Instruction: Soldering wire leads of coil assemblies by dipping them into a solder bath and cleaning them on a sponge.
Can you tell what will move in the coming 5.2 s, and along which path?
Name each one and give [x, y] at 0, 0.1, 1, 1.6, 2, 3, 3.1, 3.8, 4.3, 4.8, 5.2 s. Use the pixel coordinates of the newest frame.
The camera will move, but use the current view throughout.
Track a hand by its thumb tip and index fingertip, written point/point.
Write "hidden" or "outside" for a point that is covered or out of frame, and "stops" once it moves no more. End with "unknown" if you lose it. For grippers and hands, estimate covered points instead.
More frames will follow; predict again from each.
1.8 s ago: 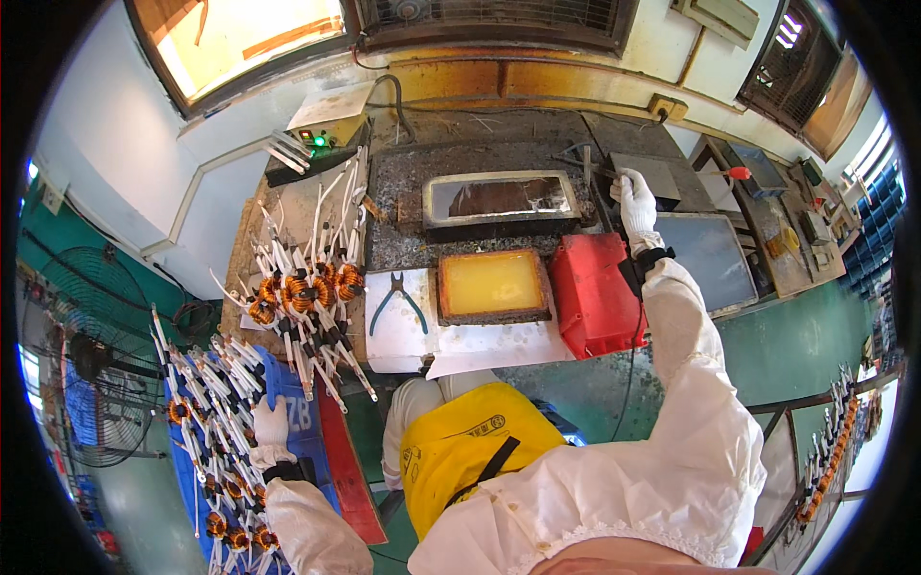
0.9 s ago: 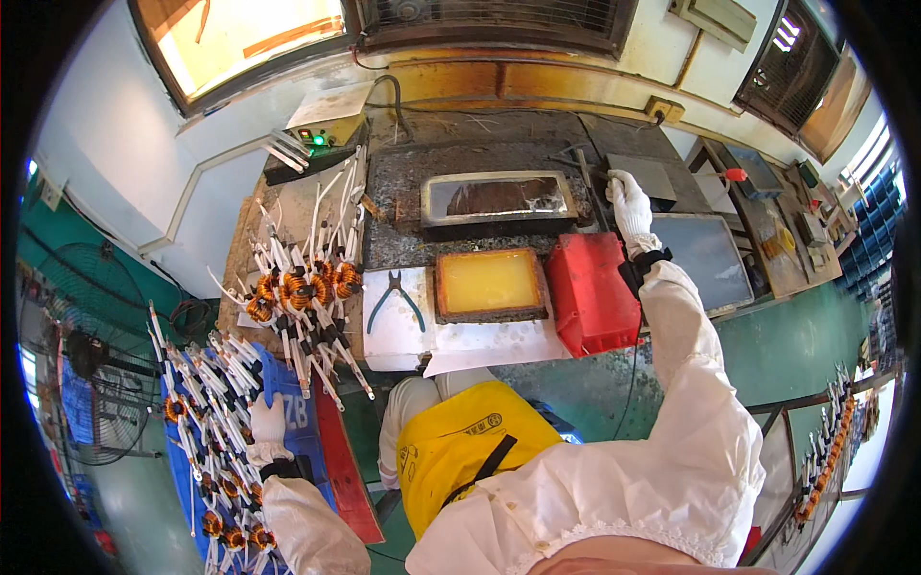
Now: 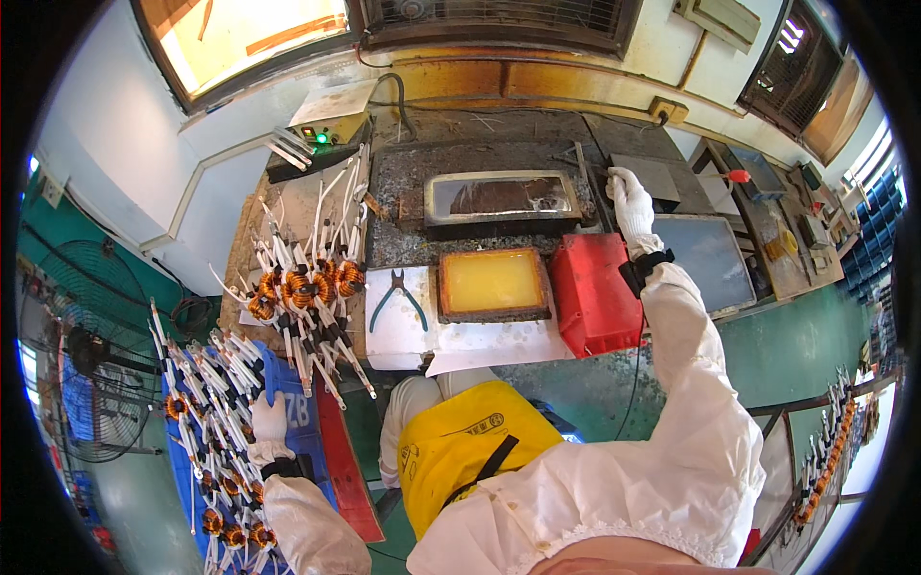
metal solder skimming scraper: [593, 168] [586, 167] [553, 190] [542, 191] [551, 192] [554, 199] [555, 199] [605, 186] [610, 184] hidden hidden
right hand: [616, 179]/[613, 172] [615, 176]/[609, 170] [574, 199]/[573, 192] [575, 201]/[570, 193] [583, 195]/[583, 190] [599, 203]/[590, 198] [601, 203]/[591, 198] [651, 202]/[643, 197] [644, 198]/[638, 191] [637, 203]/[631, 204] [655, 212]/[659, 207]

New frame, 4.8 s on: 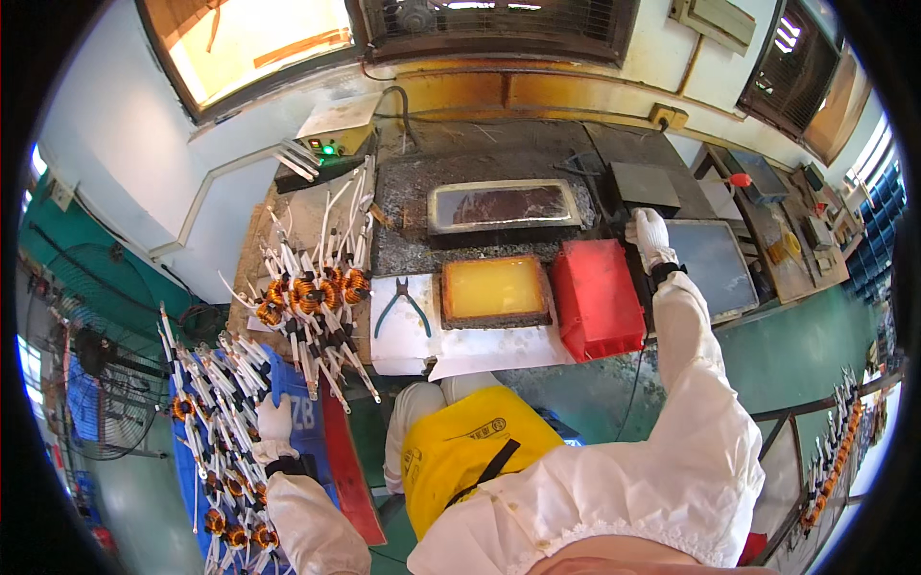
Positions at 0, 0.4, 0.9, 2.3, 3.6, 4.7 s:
copper toroidal coil with white leads: [184, 407] [184, 407] [184, 407] [184, 407] [185, 404] [333, 448]
left hand: [283, 394]/[280, 395] [287, 391]/[282, 390] [283, 392]/[279, 391] [300, 491]/[291, 490] [185, 399]/[177, 401] [312, 433]/[305, 431]
right hand: [638, 210]/[632, 211] [655, 217]/[659, 212] [609, 270]/[601, 262] [614, 262]/[607, 255] [634, 269]/[629, 264] [473, 368]/[452, 342]

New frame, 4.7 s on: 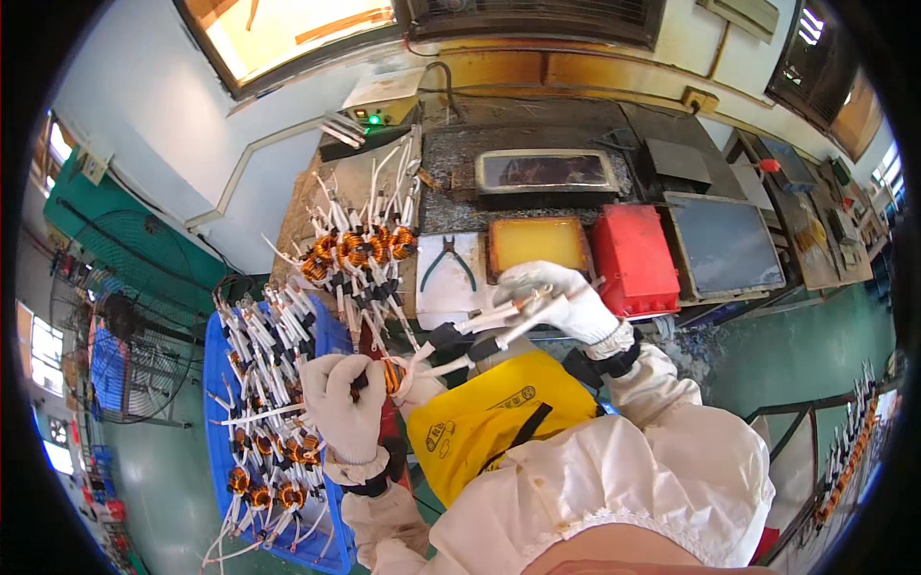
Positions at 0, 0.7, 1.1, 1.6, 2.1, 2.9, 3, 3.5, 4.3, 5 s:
copper toroidal coil with white leads: [386, 378] [408, 384] [423, 373] [512, 316] [531, 319] [533, 333] [538, 329] [565, 327] [569, 326] [618, 284]
left hand: [362, 368]/[357, 364] [386, 377]/[380, 375] [446, 358]/[440, 350] [497, 388]/[493, 374] [476, 345]/[471, 320] [405, 333]/[411, 330] [410, 332]/[418, 329] [383, 317]/[400, 304] [339, 326]/[346, 313] [459, 311]/[481, 322]
right hand: [527, 305]/[507, 281] [543, 295]/[513, 294] [490, 390]/[470, 357] [512, 340]/[510, 323] [527, 345]/[527, 320] [533, 360]/[533, 331] [539, 354]/[537, 328] [585, 340]/[560, 322] [594, 340]/[570, 318] [605, 309]/[604, 304]

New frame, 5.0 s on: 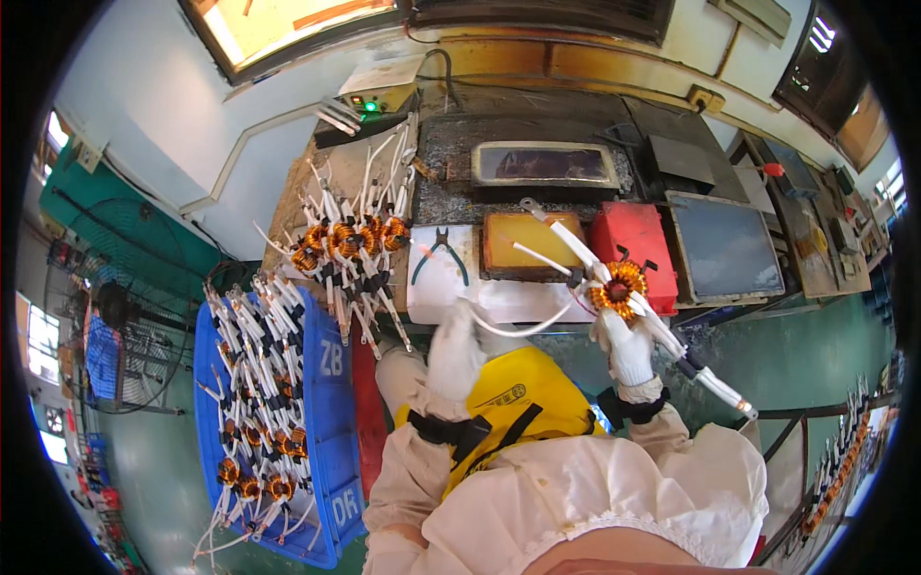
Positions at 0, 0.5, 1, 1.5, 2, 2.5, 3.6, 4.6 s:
copper toroidal coil with white leads: [619, 287] [621, 281] [608, 280] [604, 279] [610, 279] [632, 263] [639, 196] [636, 191]
left hand: [451, 306]/[473, 318] [513, 304]/[525, 323] [502, 285]/[509, 306] [499, 285]/[508, 305] [510, 294]/[519, 314] [520, 277]/[537, 292] [367, 385]/[378, 383] [366, 412]/[378, 424]
right hand: [603, 310]/[602, 304] [602, 297]/[614, 274] [606, 287]/[600, 275] [587, 287]/[596, 274] [585, 294]/[605, 279] [620, 267]/[621, 256] [648, 181]/[636, 187] [643, 175]/[633, 184]

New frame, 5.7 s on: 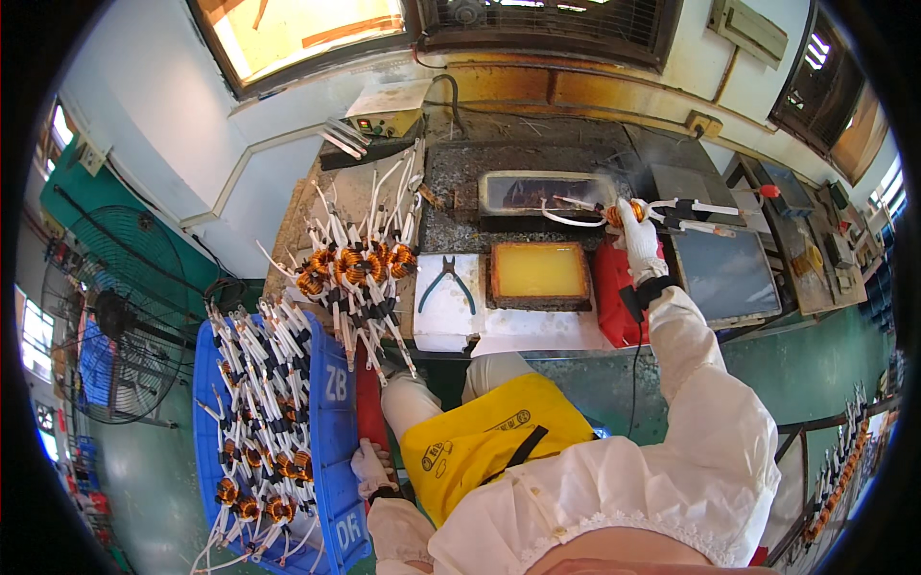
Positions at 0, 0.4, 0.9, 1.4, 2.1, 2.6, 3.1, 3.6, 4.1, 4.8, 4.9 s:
copper toroidal coil with white leads: [625, 213] [622, 214] [616, 205] [614, 203] [611, 203] [611, 203] [614, 203] [628, 205] [642, 212] [674, 263] [673, 277]
left hand: [364, 439]/[378, 449] [365, 439]/[379, 448] [364, 438]/[379, 448] [364, 439]/[379, 448] [364, 438]/[379, 448] [365, 438]/[379, 447] [364, 439]/[379, 448] [365, 438]/[379, 448] [364, 438]/[378, 448] [378, 400]/[391, 412] [411, 378]/[420, 387]
right hand: [622, 201]/[626, 203] [613, 205]/[614, 215] [599, 201]/[606, 200] [598, 199]/[606, 203] [594, 199]/[601, 201] [594, 199]/[601, 200] [600, 196]/[603, 199] [618, 199]/[620, 201] [634, 205]/[636, 210] [696, 256]/[668, 244] [693, 270]/[665, 252]

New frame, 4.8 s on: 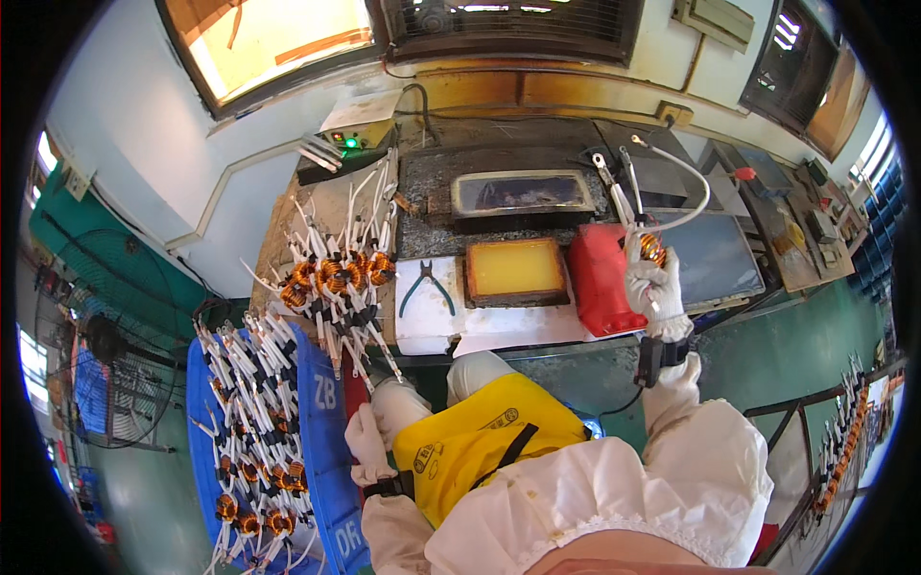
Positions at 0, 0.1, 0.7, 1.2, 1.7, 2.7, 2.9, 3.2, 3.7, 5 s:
copper toroidal coil with white leads: [648, 250] [647, 263] [611, 307] [530, 270] [481, 269] [357, 263] [321, 282] [303, 278] [310, 270] [310, 265]
left hand: [366, 407]/[380, 418] [396, 382]/[406, 391] [612, 341]/[620, 324] [546, 304]/[547, 295] [493, 305]/[496, 300] [380, 281]/[389, 291] [338, 295]/[335, 308] [322, 287]/[317, 298] [338, 278]/[298, 262] [358, 297]/[335, 273]
right hand: [669, 240]/[640, 232] [667, 254]/[637, 240] [637, 313]/[625, 306] [603, 310]/[584, 307] [609, 215]/[583, 210] [616, 206]/[606, 211] [613, 246]/[606, 249] stops

